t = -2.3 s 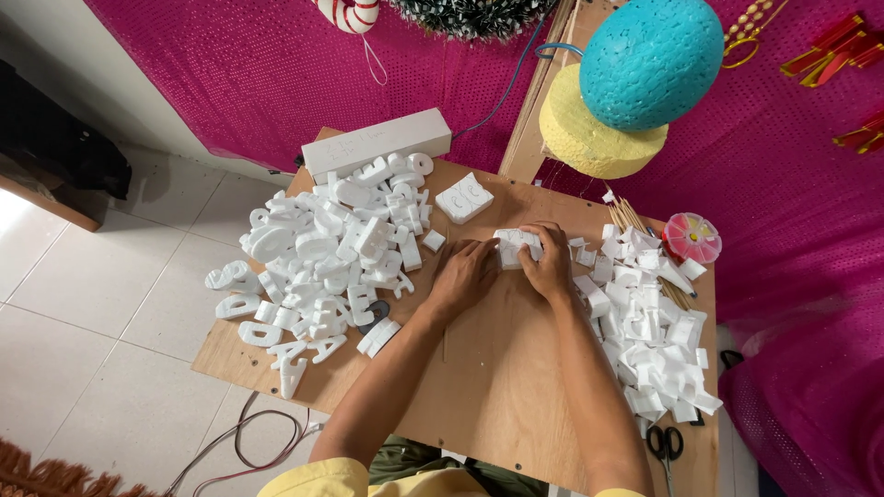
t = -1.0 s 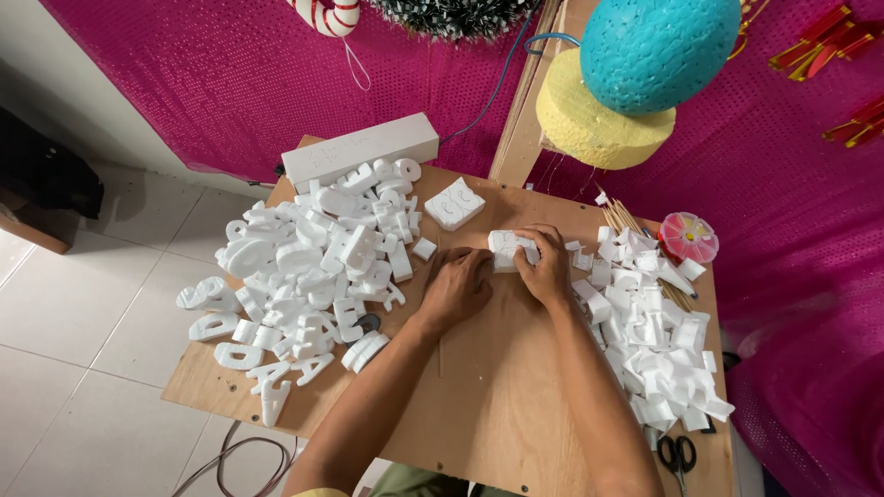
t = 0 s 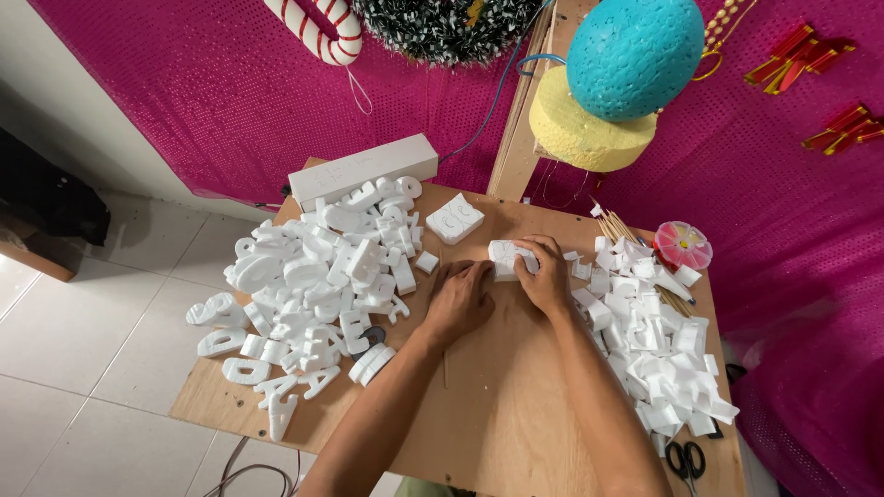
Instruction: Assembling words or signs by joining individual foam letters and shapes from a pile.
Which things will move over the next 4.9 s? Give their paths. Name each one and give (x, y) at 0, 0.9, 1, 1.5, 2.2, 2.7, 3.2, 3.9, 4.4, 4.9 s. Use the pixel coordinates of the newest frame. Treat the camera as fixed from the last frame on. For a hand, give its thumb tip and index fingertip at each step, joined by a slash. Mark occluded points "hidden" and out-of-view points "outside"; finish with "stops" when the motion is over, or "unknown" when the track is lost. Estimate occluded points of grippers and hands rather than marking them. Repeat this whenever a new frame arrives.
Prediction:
white foam block (letter cutout frame): (511, 258) (510, 256) (510, 256) (510, 256) (509, 255) (509, 255) (524, 239) (576, 301) (537, 323) (536, 322)
left hand: (486, 299)/(491, 266) (485, 299)/(489, 266) (486, 299)/(490, 267) (486, 298)/(489, 265) (486, 296)/(488, 263) (486, 298)/(488, 261) (468, 278)/(473, 250) (520, 342)/(526, 325) (521, 328)/(511, 297) (519, 325)/(509, 295)
right hand: (518, 257)/(515, 242) (516, 255)/(514, 240) (516, 256)/(514, 240) (515, 253)/(514, 239) (514, 254)/(514, 238) (514, 254)/(513, 238) (531, 243)/(542, 228) (579, 312)/(601, 287) (542, 337)/(562, 305) (541, 337)/(564, 305)

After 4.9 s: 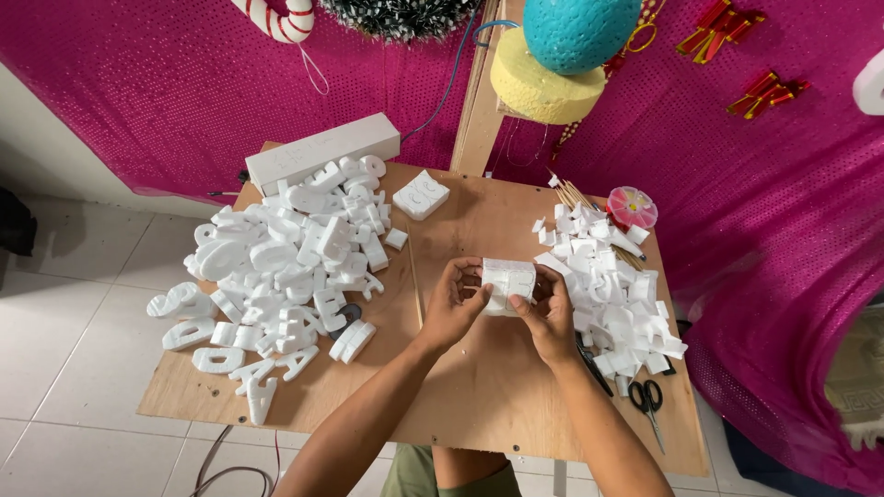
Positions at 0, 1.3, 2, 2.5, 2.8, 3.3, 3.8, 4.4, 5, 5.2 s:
white foam block (letter cutout frame): (507, 286) (473, 340) (471, 327) stops
white foam letter E: hidden (472, 276) (517, 271) (483, 253) (475, 251) (468, 256) (495, 256) (484, 226) (476, 227) (474, 228)
left hand: (491, 289)/(480, 262) (461, 278)/(465, 254) (461, 259)/(459, 254) (433, 257)/(439, 238) (433, 246)/(438, 223) (431, 249)/(434, 232) (437, 253)/(438, 240) (434, 250)/(446, 231) stops
right hand: (513, 297)/(532, 267) (481, 326)/(475, 298) (522, 275)/(536, 249) (491, 262)/(493, 225) (494, 267)/(484, 234) (492, 267)/(493, 256) (487, 263)/(498, 237) (493, 243)/(484, 231) (478, 243)/(475, 224) (478, 246)/(475, 226)

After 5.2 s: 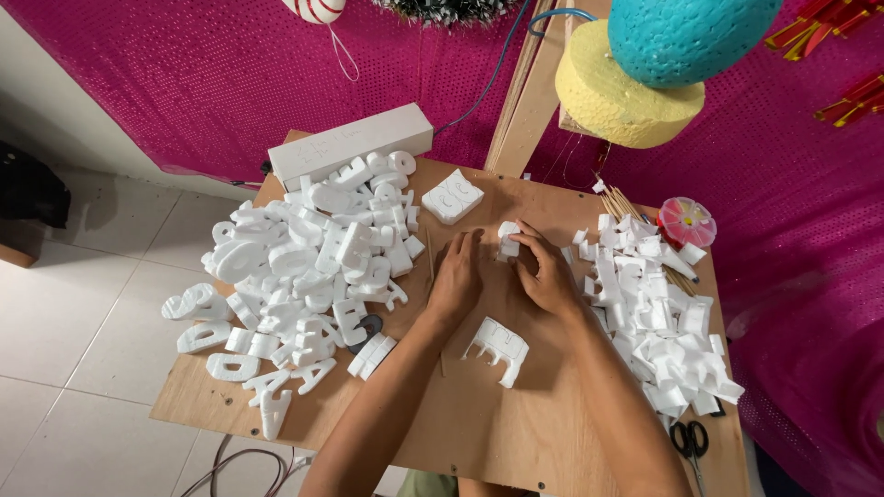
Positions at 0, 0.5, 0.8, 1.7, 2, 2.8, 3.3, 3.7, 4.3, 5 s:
white foam letter E: (508, 239) (508, 240) (507, 241) (506, 245) (508, 248) (529, 243) (526, 241) (521, 241) (519, 236) (501, 227)
left hand: (470, 260)/(480, 236) (470, 258)/(478, 233) (469, 259)/(479, 234) (467, 263)/(479, 235) (469, 261)/(479, 235) (473, 262)/(479, 245) (472, 262)/(479, 245) (471, 263)/(479, 246) (473, 262)/(480, 247) (476, 254)/(493, 217)
right hand: (512, 259)/(510, 237) (510, 261)/(510, 238) (510, 261)/(509, 239) (509, 266)/(509, 244) (512, 271)/(512, 246) (529, 267)/(536, 227) (526, 255)/(529, 238) (536, 253)/(527, 236) (542, 254)/(525, 237) (537, 263)/(521, 224)

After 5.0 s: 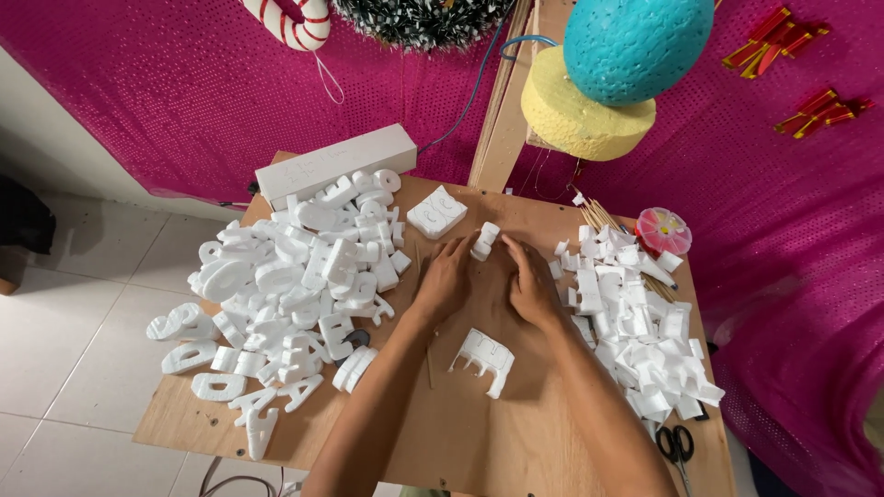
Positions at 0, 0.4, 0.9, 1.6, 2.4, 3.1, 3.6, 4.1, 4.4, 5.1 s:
white foam letter E: (485, 240) (480, 247) (477, 248) (473, 249) stops
left hand: (461, 268)/(477, 231) (472, 251)/(479, 242) (472, 252)/(475, 240) (472, 252)/(473, 240) (472, 256)/(474, 243) (473, 255)/(474, 242) (473, 257)/(474, 244) stops
right hand: (521, 274)/(503, 237) (518, 274)/(493, 242) (518, 278)/(491, 252) (519, 276)/(496, 250) stops

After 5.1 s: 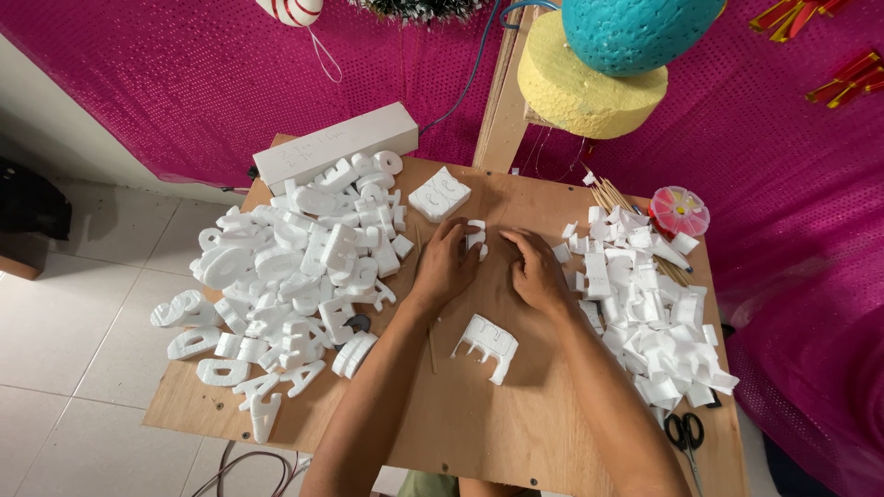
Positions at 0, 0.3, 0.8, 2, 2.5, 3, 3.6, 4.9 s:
white foam letter E: (478, 239) (477, 240) (476, 241) (465, 246) (449, 233) (460, 229) (475, 227) (478, 233)
left hand: (476, 245)/(475, 233) (476, 246)/(476, 234) (476, 248)/(475, 235) (468, 257)/(459, 236) (439, 231)/(437, 214) (451, 235)/(448, 220) (463, 225)/(456, 223) (470, 238)/(477, 220)

